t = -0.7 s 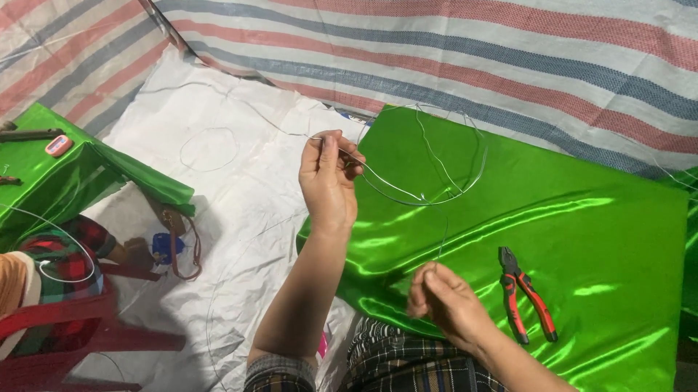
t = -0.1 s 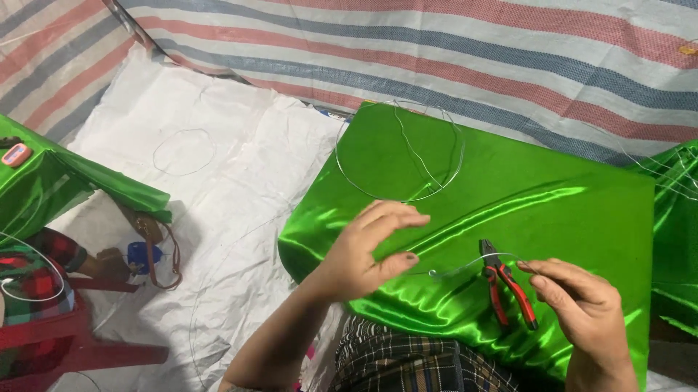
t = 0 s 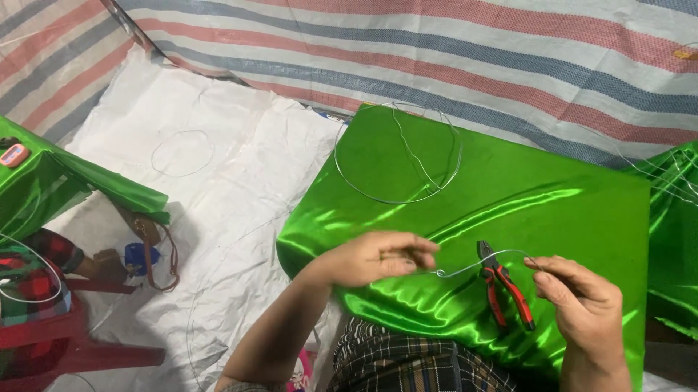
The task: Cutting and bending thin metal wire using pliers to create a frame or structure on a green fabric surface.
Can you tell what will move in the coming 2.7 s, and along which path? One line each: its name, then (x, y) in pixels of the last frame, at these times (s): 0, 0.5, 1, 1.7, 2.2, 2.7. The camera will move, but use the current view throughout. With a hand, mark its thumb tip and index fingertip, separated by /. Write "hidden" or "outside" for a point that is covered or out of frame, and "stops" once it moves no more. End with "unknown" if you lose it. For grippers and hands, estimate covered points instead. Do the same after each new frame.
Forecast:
thin wire piece with hooked ends: (521, 254) (487, 226) (481, 272) (461, 236) (416, 224) (418, 264)
left hand: (414, 262)/(437, 247) (443, 261)/(459, 271) (425, 239)/(439, 245) (425, 259)/(432, 262) (460, 294)/(465, 294) (418, 233)/(425, 238)
right hand: (539, 285)/(538, 264) (499, 252)/(500, 234) (492, 278)/(491, 269) (458, 268)/(454, 255) (420, 222)/(426, 217) (420, 277)/(433, 281)

